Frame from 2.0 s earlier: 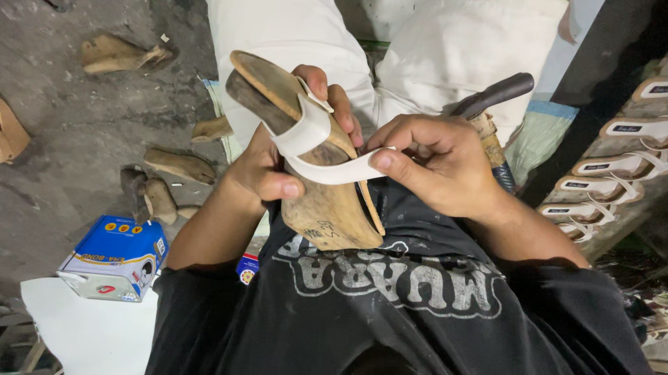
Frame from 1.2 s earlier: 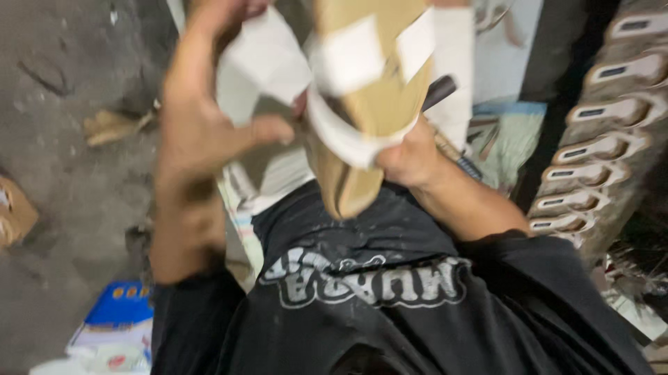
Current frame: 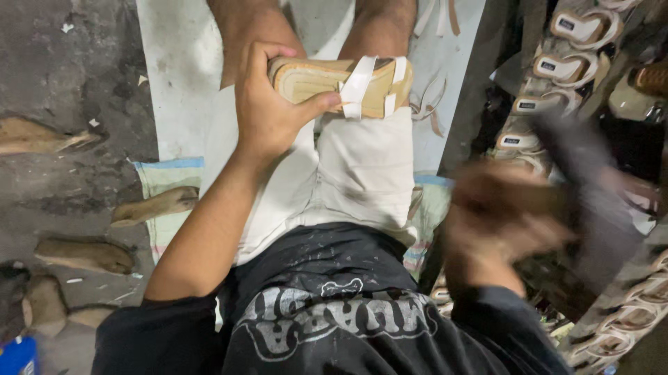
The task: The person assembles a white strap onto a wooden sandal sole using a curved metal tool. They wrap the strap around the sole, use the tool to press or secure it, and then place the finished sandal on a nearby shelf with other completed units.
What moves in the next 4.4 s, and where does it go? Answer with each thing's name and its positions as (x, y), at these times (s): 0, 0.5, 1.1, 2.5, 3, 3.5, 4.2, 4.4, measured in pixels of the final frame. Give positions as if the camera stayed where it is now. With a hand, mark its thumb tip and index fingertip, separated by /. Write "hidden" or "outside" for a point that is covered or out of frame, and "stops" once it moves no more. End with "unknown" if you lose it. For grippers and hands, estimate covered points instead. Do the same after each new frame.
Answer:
sandal with white crossed straps: (342, 86) (340, 88) (336, 99) (332, 89) (331, 87) (319, 73) (309, 84) (311, 74)
hammer with curved metal head: (558, 203) (387, 131) (487, 234) (430, 150) (454, 188) (651, 282) (435, 115) (597, 164)
left hand: (335, 95)/(288, 53) (331, 93)/(289, 55) (311, 68)/(290, 56) (307, 58)/(287, 48) (302, 56)/(285, 48) (280, 46)/(262, 41) (271, 47)/(257, 46) (266, 45)/(253, 47)
right hand: (400, 140)/(400, 113) (387, 148)/(392, 110) (407, 170)/(392, 160) (427, 181)/(421, 163) (399, 165)/(393, 154) (481, 145)/(493, 121) (441, 128)/(444, 93) (444, 152)/(451, 120)

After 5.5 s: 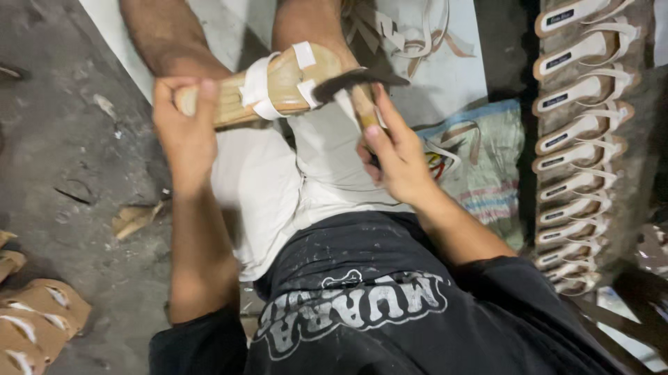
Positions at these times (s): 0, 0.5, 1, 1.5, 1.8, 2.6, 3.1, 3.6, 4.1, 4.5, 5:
sandal with white crossed straps: (261, 90) (298, 74) (209, 102) (63, 84) (229, 97) (259, 98) (258, 103) (256, 89) outside outside outside
wooden shoe last: hidden hidden (253, 122) (284, 180) (305, 185) (305, 185) (305, 185) (305, 185) (315, 190) (285, 173) (254, 134)
hammer with curved metal head: (363, 106) (385, 175) (388, 185) stops
left hand: (209, 78)/(191, 77) (316, 118)/(290, 38) (112, 132)/(185, 38) outside (71, 78)/(149, 12) (131, 64)/(198, 16) (93, 62)/(192, 13) (78, 63)/outside (334, 197)/(329, 170) (319, 174)/(326, 149) (298, 151)/(306, 124)
right hand: (372, 125)/(375, 85) (399, 175)/(398, 145) (308, 167)/(297, 117) (336, 205)/(315, 162) (324, 118)/(311, 131) (340, 111)/(325, 142) (335, 127)/(326, 147) (344, 150)/(332, 147) (398, 103)/(383, 87) (592, 112)/(627, 76) outside

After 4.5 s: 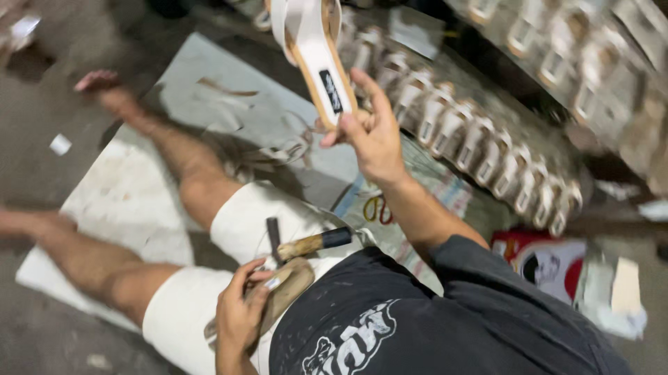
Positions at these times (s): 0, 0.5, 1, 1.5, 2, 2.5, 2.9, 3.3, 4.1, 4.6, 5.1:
sandal with white crossed straps: (313, 47) (622, 104) (606, 116) (606, 116) hidden hidden hidden hidden hidden hidden hidden
wooden shoe last: (273, 297) (237, 289) (237, 289) (237, 289) (237, 289) (237, 289) (276, 281) (265, 202) (319, 254) (323, 262) (307, 293)
tan sandal sole with white insole: hidden hidden hidden hidden (338, 12) (136, 95) (56, 303) (85, 329) (181, 252) (190, 249) (200, 245)
left hand: (268, 283)/(261, 262) (243, 282)/(240, 258) (236, 280)/(228, 254) outside outside outside (53, 311)/(68, 270) outside/(77, 303) (184, 305)/(231, 259) (191, 306)/(236, 258) (220, 272)/(207, 261)
right hand: (348, 118)/(350, 85) (623, 111)/(651, 98) (629, 148)/(616, 142) (612, 163)/(601, 154) (395, 108)/(391, 114) (264, 161)/(266, 167) (260, 320)/(216, 305) (240, 249)/(221, 229) (213, 231)/(200, 222) (215, 237)/(206, 230) (225, 234)/(218, 220)

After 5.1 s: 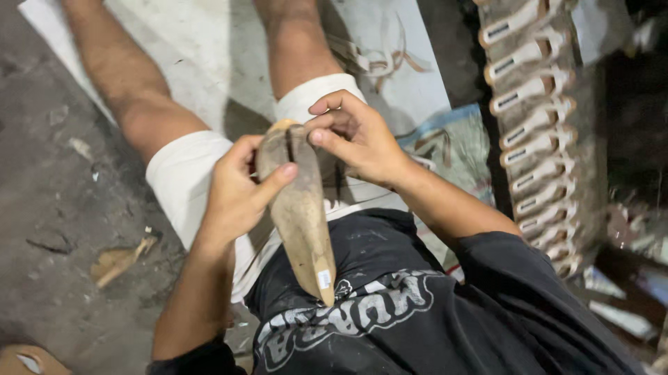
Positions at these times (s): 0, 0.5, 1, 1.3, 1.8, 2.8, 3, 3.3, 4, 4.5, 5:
wooden shoe last: (300, 208) (300, 165) (295, 166) (293, 163) (296, 164) (300, 224) (270, 261) (290, 294) outside (294, 177) (292, 176)
hammer with curved metal head: (362, 170) (373, 166) (382, 149) stops
tan sandal sole with white insole: (282, 127) (258, 108) (256, 116) (254, 114) (253, 113) (293, 105) (292, 103) (292, 107) (280, 122) (252, 137) (259, 137)
white strap: hidden hidden hidden (422, 37) (445, 48) (315, 152) (313, 152) (311, 155) (303, 165) (275, 165) (278, 166)
left hand: (287, 170)/(277, 148) (268, 146)/(257, 127) (264, 147)/(259, 136) (265, 145)/(259, 134) (267, 147)/(256, 134) (307, 153)/(291, 122) (302, 144)/(294, 116) (307, 166)/(287, 119) (306, 178)/(283, 134) (274, 169)/(258, 150) (275, 166)/(261, 150)
right hand: (318, 136)/(319, 116) (382, 182)/(377, 169) (399, 65)/(397, 72) (421, 35)/(424, 41) (453, 44)/(450, 43) (335, 154)/(329, 143) (330, 155)/(325, 142) (327, 155)/(314, 144) (390, 138)/(384, 131) outside unknown

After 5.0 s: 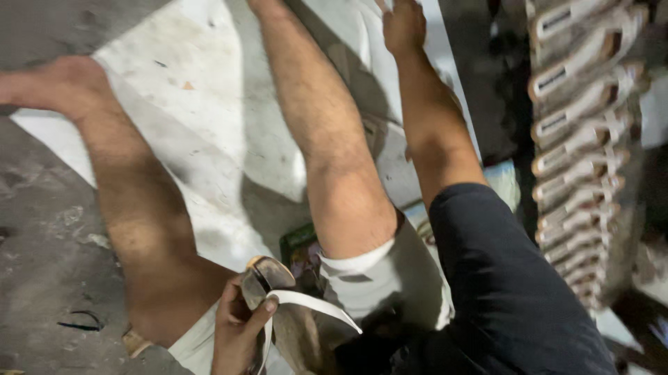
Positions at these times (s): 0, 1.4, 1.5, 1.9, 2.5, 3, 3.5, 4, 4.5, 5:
wooden shoe last: (292, 328) (310, 348) (318, 359) (317, 374) outside outside outside outside outside outside
tan sandal sole with white insole: (256, 261) (271, 278) (278, 286) (285, 314) (292, 360) outside outside (291, 345) (292, 365) outside
white strap: (277, 297) (298, 313) (303, 324) (313, 346) outside outside outside outside (329, 373) outside
white strap: hidden (345, 269) (355, 294) (407, 271) outside outside outside outside outside outside
left hand: (273, 299)/(259, 275) (296, 320)/(279, 284) (302, 333)/(281, 296) (314, 353)/(287, 317) outside/(293, 355) outside outside/(292, 372) outside/(284, 340) outside/(289, 354) outside/(296, 372)

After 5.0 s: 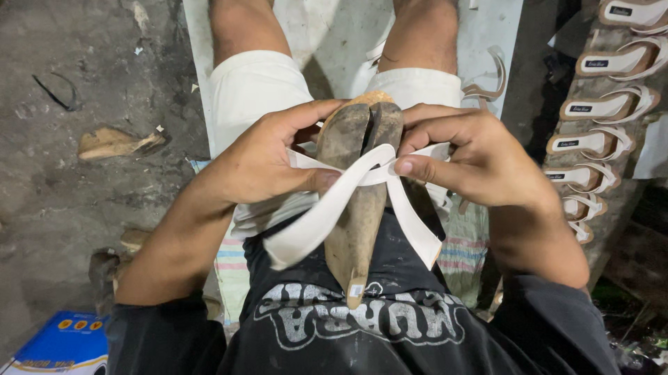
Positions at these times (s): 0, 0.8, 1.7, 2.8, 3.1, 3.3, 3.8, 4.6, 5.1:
white strap: (378, 154) (350, 170) (348, 176) (360, 156) (361, 157) (364, 160) (369, 156) stops
white strap: (371, 174) (362, 174) (328, 158) (380, 172) (375, 173) (376, 176) (377, 174) (369, 177) (371, 177)
left hand: (340, 186)/(363, 109) (344, 179)/(365, 113) (341, 177)/(364, 110) (349, 173)/(362, 115) (350, 176)/(363, 115) (349, 178)/(362, 119) (354, 175)/(362, 119) (357, 168)/(358, 124) (360, 190)/(362, 121)
right hand: (398, 169)/(397, 162) (383, 184)/(358, 160) (363, 179)/(353, 161) (404, 180)/(408, 151) (403, 166)/(403, 154) (402, 179)/(400, 163) (398, 177)/(403, 166) (387, 175)/(400, 164) (391, 171)/(404, 165)

